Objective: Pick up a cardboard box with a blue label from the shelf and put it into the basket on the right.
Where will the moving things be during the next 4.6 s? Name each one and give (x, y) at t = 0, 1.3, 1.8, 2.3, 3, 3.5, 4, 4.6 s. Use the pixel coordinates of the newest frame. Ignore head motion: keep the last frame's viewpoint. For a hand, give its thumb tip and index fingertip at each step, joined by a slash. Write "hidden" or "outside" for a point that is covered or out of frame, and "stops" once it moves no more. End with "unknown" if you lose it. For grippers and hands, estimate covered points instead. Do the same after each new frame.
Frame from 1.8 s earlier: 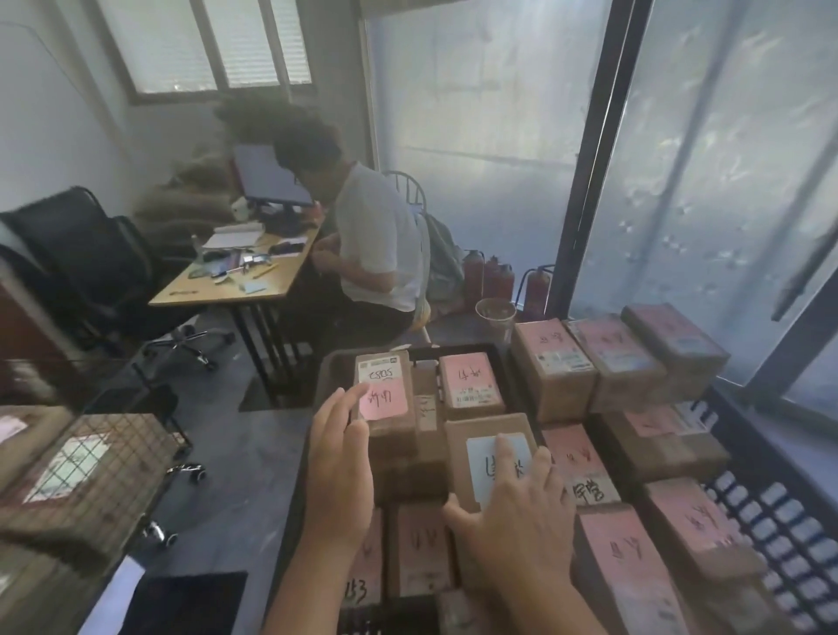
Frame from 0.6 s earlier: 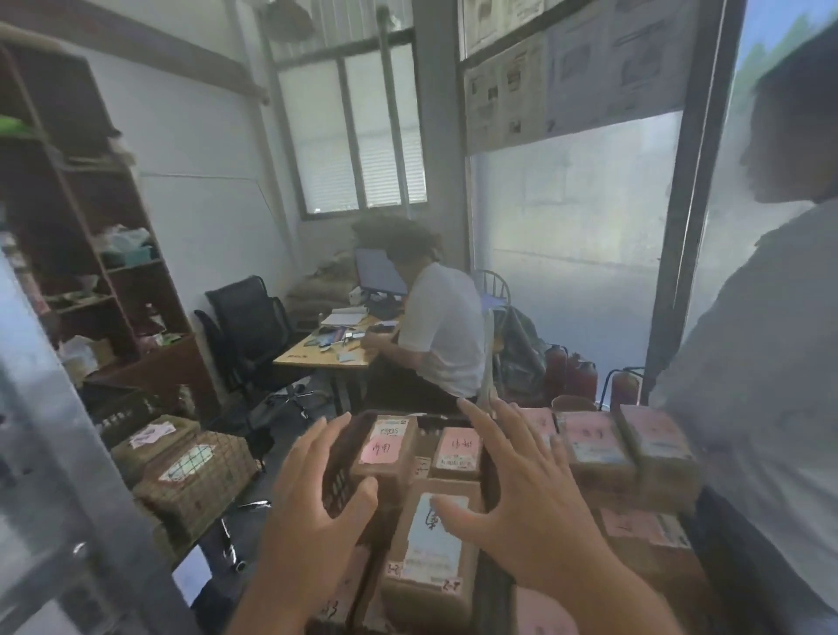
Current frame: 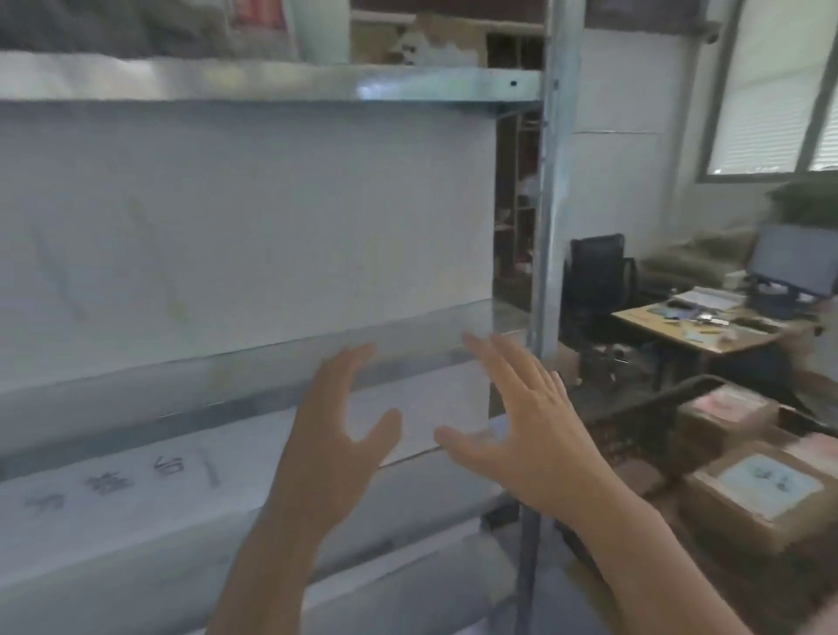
wide printed cardboard box with blue label marked 泰安: hidden outside outside outside outside outside outside (413, 568)

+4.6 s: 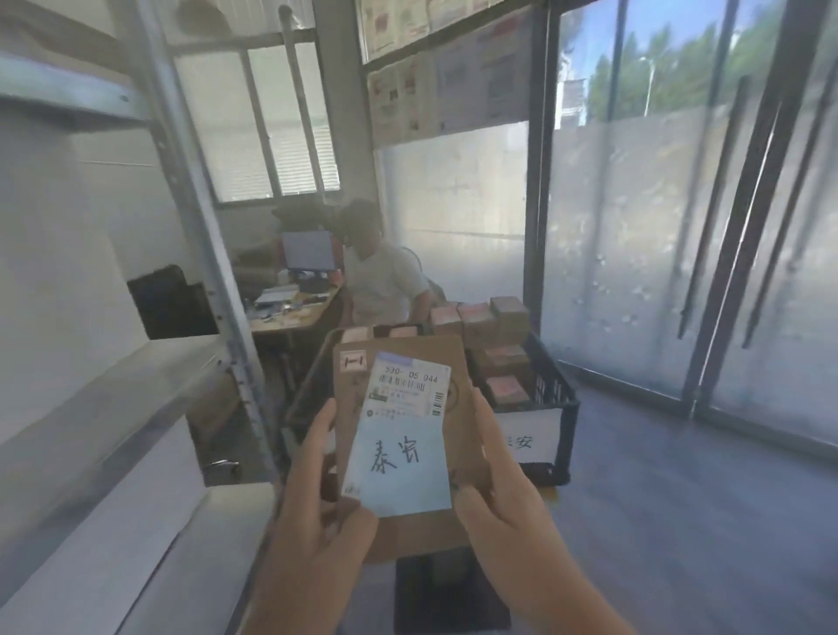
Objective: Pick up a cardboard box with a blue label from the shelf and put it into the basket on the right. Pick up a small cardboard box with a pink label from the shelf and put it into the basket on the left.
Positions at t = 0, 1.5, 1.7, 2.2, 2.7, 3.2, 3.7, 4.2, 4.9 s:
wide printed cardboard box with blue label marked 泰安: (406, 443) (455, 343) (454, 343) (460, 348) stops
left hand: (386, 475)/(329, 398) (426, 313)/(433, 301) (425, 314)/(432, 304) (429, 293)/(421, 275) (407, 322)/(368, 301) outside unknown
right hand: (457, 483)/(472, 383) (432, 346)/(462, 324) (430, 345)/(462, 323) (438, 304)/(455, 276) (418, 320)/(405, 273) outside/(171, 496) unknown

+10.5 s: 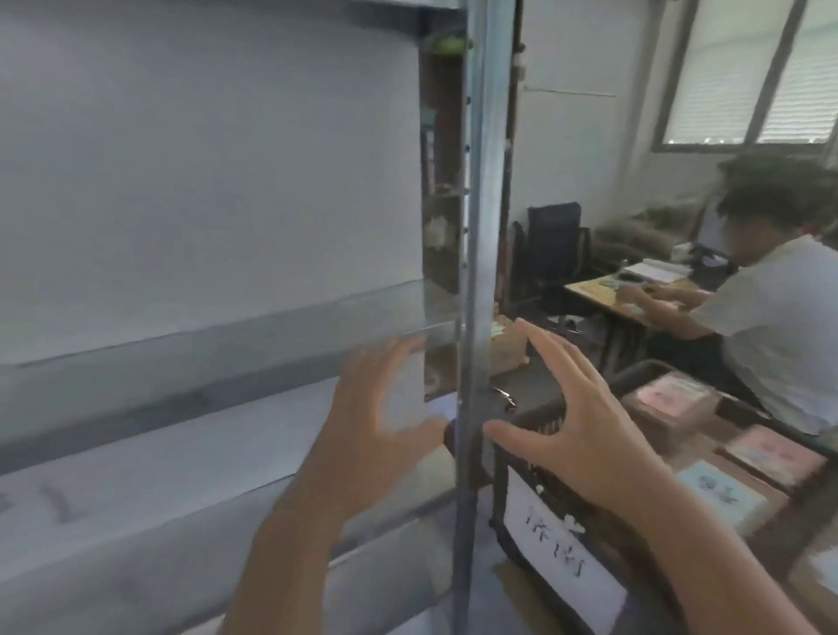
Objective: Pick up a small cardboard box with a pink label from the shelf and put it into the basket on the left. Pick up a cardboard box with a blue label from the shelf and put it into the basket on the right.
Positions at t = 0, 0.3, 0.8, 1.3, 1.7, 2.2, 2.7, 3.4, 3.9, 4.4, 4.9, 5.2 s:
left hand: (443, 411)/(424, 333) outside unknown
right hand: (482, 432)/(516, 316) outside/(70, 397) unknown

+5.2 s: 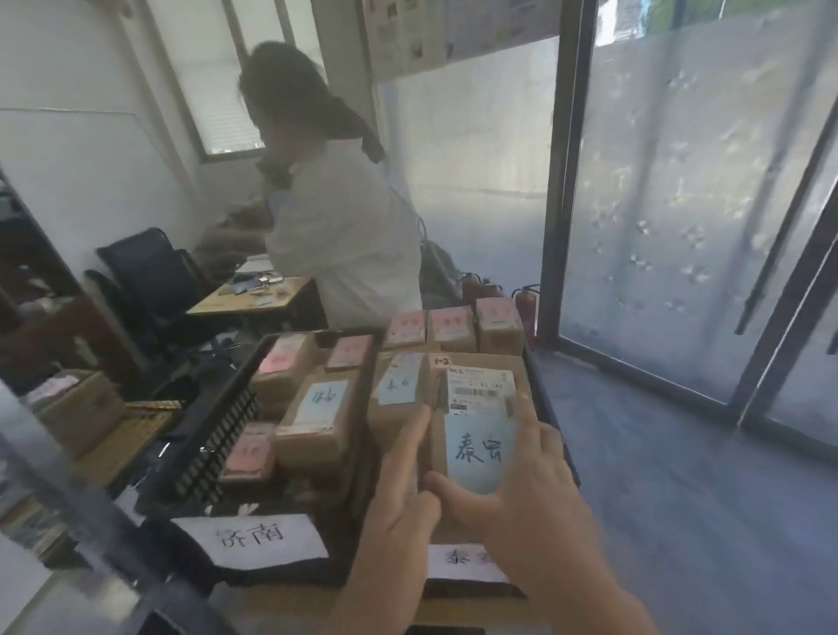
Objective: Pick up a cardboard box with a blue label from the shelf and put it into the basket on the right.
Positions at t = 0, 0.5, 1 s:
narrow plain cardboard box with blue label marked 泰安: (479, 432) (486, 366) (476, 374)
left hand: (429, 490)/(439, 413) (428, 382)/(444, 346) (388, 342)/(405, 319)
right hand: (425, 477)/(521, 384) (445, 373)/(496, 335) (440, 378)/(479, 342)

